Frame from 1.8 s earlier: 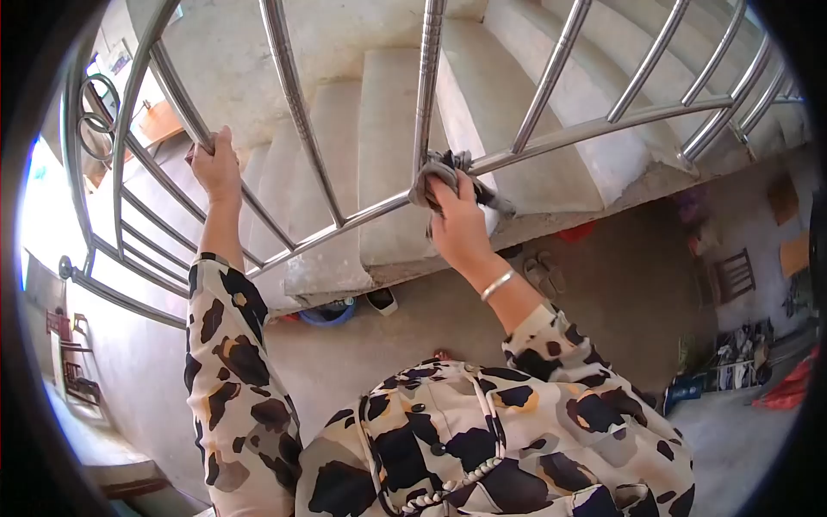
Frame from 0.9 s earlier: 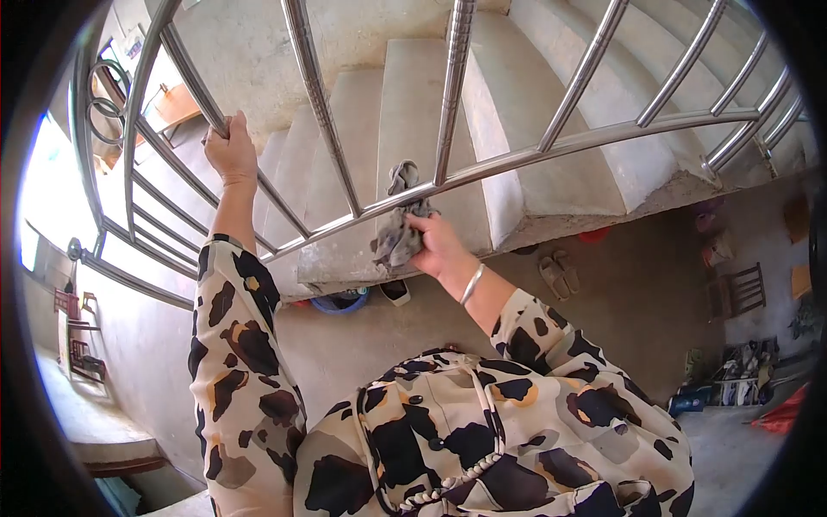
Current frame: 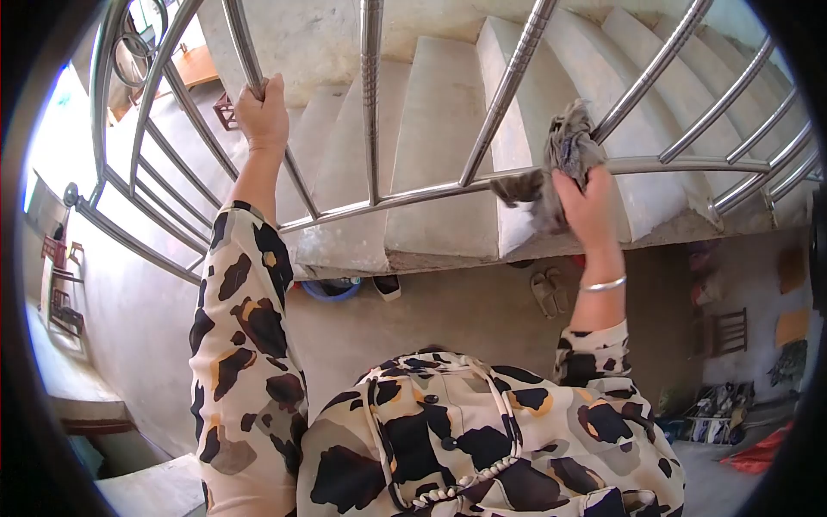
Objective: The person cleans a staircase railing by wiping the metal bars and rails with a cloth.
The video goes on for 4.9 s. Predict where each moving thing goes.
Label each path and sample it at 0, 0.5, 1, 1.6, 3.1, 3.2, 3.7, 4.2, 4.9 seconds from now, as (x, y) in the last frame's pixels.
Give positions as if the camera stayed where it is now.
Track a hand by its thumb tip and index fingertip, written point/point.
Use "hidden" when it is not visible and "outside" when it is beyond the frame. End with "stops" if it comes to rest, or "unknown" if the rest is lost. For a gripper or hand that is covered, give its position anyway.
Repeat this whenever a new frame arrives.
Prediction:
gray cleaning cloth: (561, 165) (460, 237) (447, 211) (454, 178) (475, 174) (472, 184) (541, 13) (466, 184) outside
left hand: (277, 77)/(275, 94) (279, 77)/(275, 90) (278, 76)/(275, 94) (277, 76)/(274, 95) (280, 77)/(275, 95) (279, 76)/(275, 93) (281, 78)/(277, 94) (349, 159)/(327, 141) outside
right hand: (559, 171)/(561, 161) (457, 266)/(466, 264) (460, 198)/(451, 190) (456, 201)/(464, 188) (468, 207)/(461, 192) (473, 212)/(465, 197) (542, 41)/(557, 2) (475, 221)/(464, 202) (656, 112)/(676, 93)

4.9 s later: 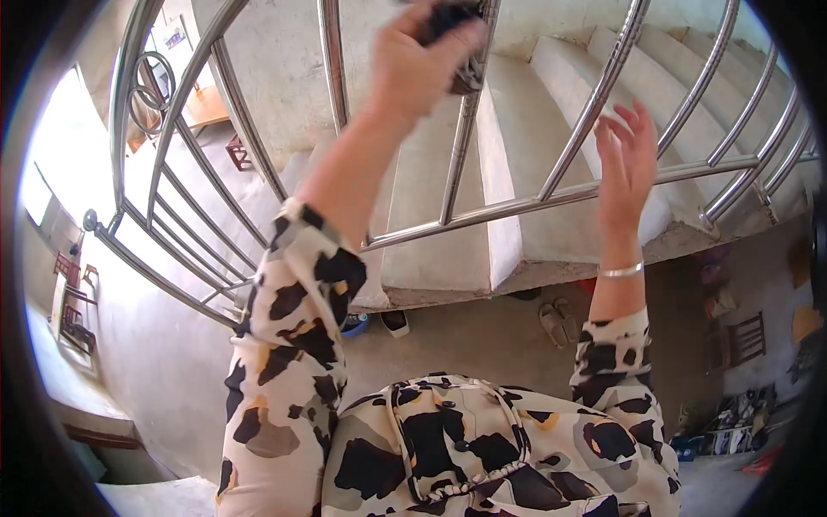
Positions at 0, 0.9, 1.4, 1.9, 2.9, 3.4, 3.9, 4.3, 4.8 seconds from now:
gray cleaning cloth: (455, 36) (292, 44) (360, 237) (360, 82) (337, 262) (410, 261) (383, 226) (376, 229) (385, 256)
left hand: (475, 28)/(458, 5) (322, 37)/(273, 19) (368, 249)/(345, 233) (377, 114)/(385, 74) (343, 259)/(330, 244) (400, 264)/(392, 239) (389, 213)/(394, 214) (377, 224)/(375, 229) (394, 274)/(393, 252)
right hand: (606, 130)/(627, 105) (583, 91)/(588, 81) (584, 91)/(591, 78) (584, 92)/(590, 80) (581, 91)/(591, 80) (581, 92)/(588, 77) (580, 93)/(586, 81) (585, 92)/(590, 82) (596, 95)/(602, 90)

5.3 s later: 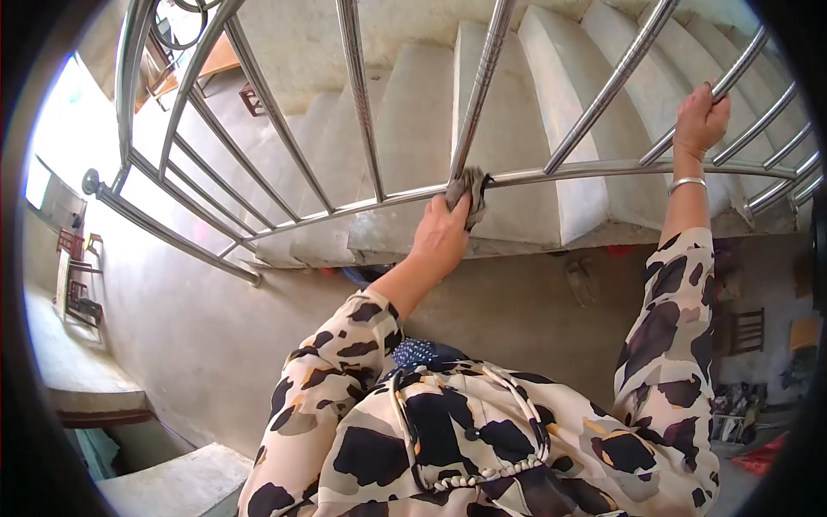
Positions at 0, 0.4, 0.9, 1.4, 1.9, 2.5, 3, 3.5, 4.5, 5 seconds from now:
gray cleaning cloth: (469, 191) (446, 159) (376, 228) outside (373, 198) (386, 50) (394, 189) (389, 69) (381, 142) (402, 175)
left hand: (462, 227)/(465, 194) (448, 189)/(440, 155) (377, 253)/(379, 228) outside (388, 194)/(368, 181) (411, 111)/(421, 63) (396, 220)/(396, 195) (328, 43)/(359, 52) (378, 146)/(380, 142) (403, 182)/(397, 173)

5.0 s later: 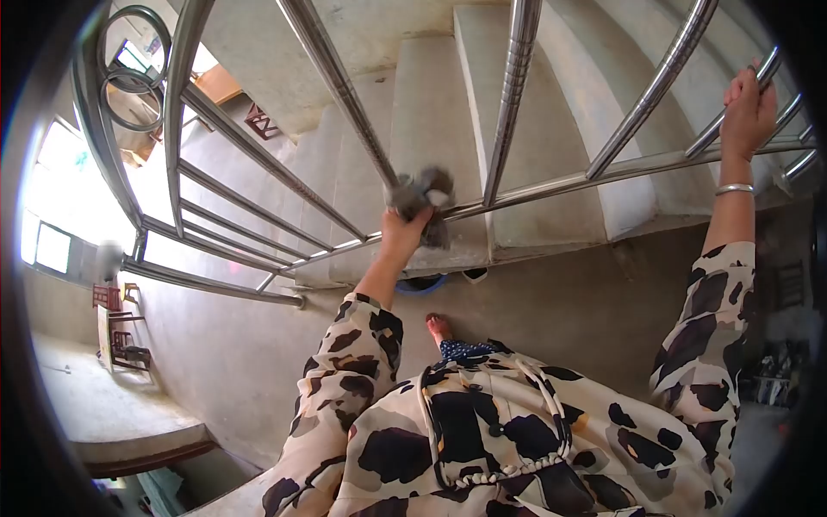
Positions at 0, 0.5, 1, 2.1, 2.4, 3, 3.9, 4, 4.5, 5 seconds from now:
gray cleaning cloth: (425, 200) (418, 219) (414, 214) (426, 230) (385, 209) (415, 243) (247, 200) (233, 186) (363, 244) (248, 180)
left hand: (428, 208)/(419, 198) (398, 221)/(395, 215) (377, 210)/(381, 195) (421, 226)/(414, 217) (375, 194)/(361, 181) (394, 236)/(398, 231) (237, 218)/(224, 202) (243, 190)/(226, 176) (359, 243)/(343, 234) (255, 177)/(225, 154)

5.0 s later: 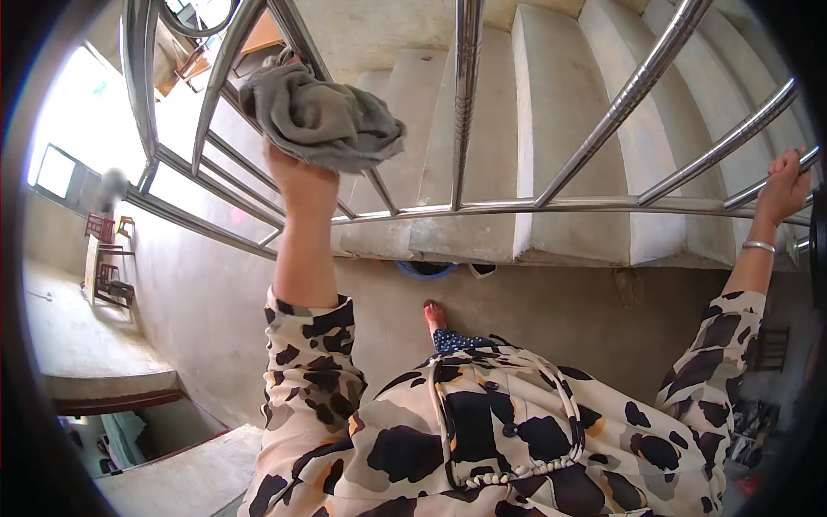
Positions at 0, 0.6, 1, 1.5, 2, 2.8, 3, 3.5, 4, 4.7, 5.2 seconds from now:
gray cleaning cloth: (319, 118) (398, 215) (334, 73) (395, 204) (277, 175) (357, 225) (309, 201) (214, 89) (244, 168) (250, 188) (310, 209)
left hand: (330, 116)/(298, 82) (387, 211)/(379, 202) (315, 39)/(290, 32) (396, 199)/(367, 187) (277, 180)/(265, 169) (362, 222)/(350, 213) (308, 194)/(298, 186) (238, 82)/(194, 73) (225, 180)/(231, 166) (232, 183)/(241, 172) (299, 207)/(301, 201)
right hand: (789, 148)/(791, 140) (791, 149)/(792, 142) (790, 150)/(792, 142) (791, 149)/(790, 144) (793, 151)/(787, 160) (797, 162)/(793, 167) (800, 163)/(793, 167) (803, 159)/(793, 169) (788, 164)/(798, 169) outside outside/(461, 1)

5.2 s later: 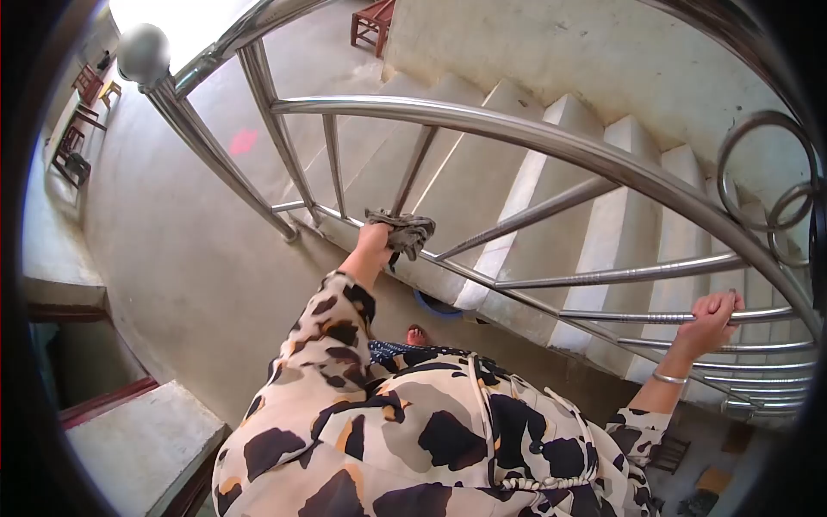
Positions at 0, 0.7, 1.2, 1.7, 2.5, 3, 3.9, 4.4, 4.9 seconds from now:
gray cleaning cloth: (403, 233) (390, 237) (409, 190) (388, 237) (342, 201) (342, 214) (314, 209) (369, 205) (290, 112)
left hand: (391, 223)/(394, 217) (386, 233)/(389, 224) (417, 206)/(403, 168) (383, 230)/(386, 220) (349, 198)/(335, 193) (349, 212)/(348, 205) (327, 221)/(318, 204) (380, 227)/(379, 205) (303, 123)/(299, 79)
right hand: (732, 292)/(728, 291) (730, 292)/(726, 296) (730, 291)/(727, 298) (728, 291)/(725, 298) (731, 291)/(723, 304) (729, 294)/(714, 314) (756, 319)/(747, 315) (732, 302)/(718, 316) (726, 294)/(717, 307)

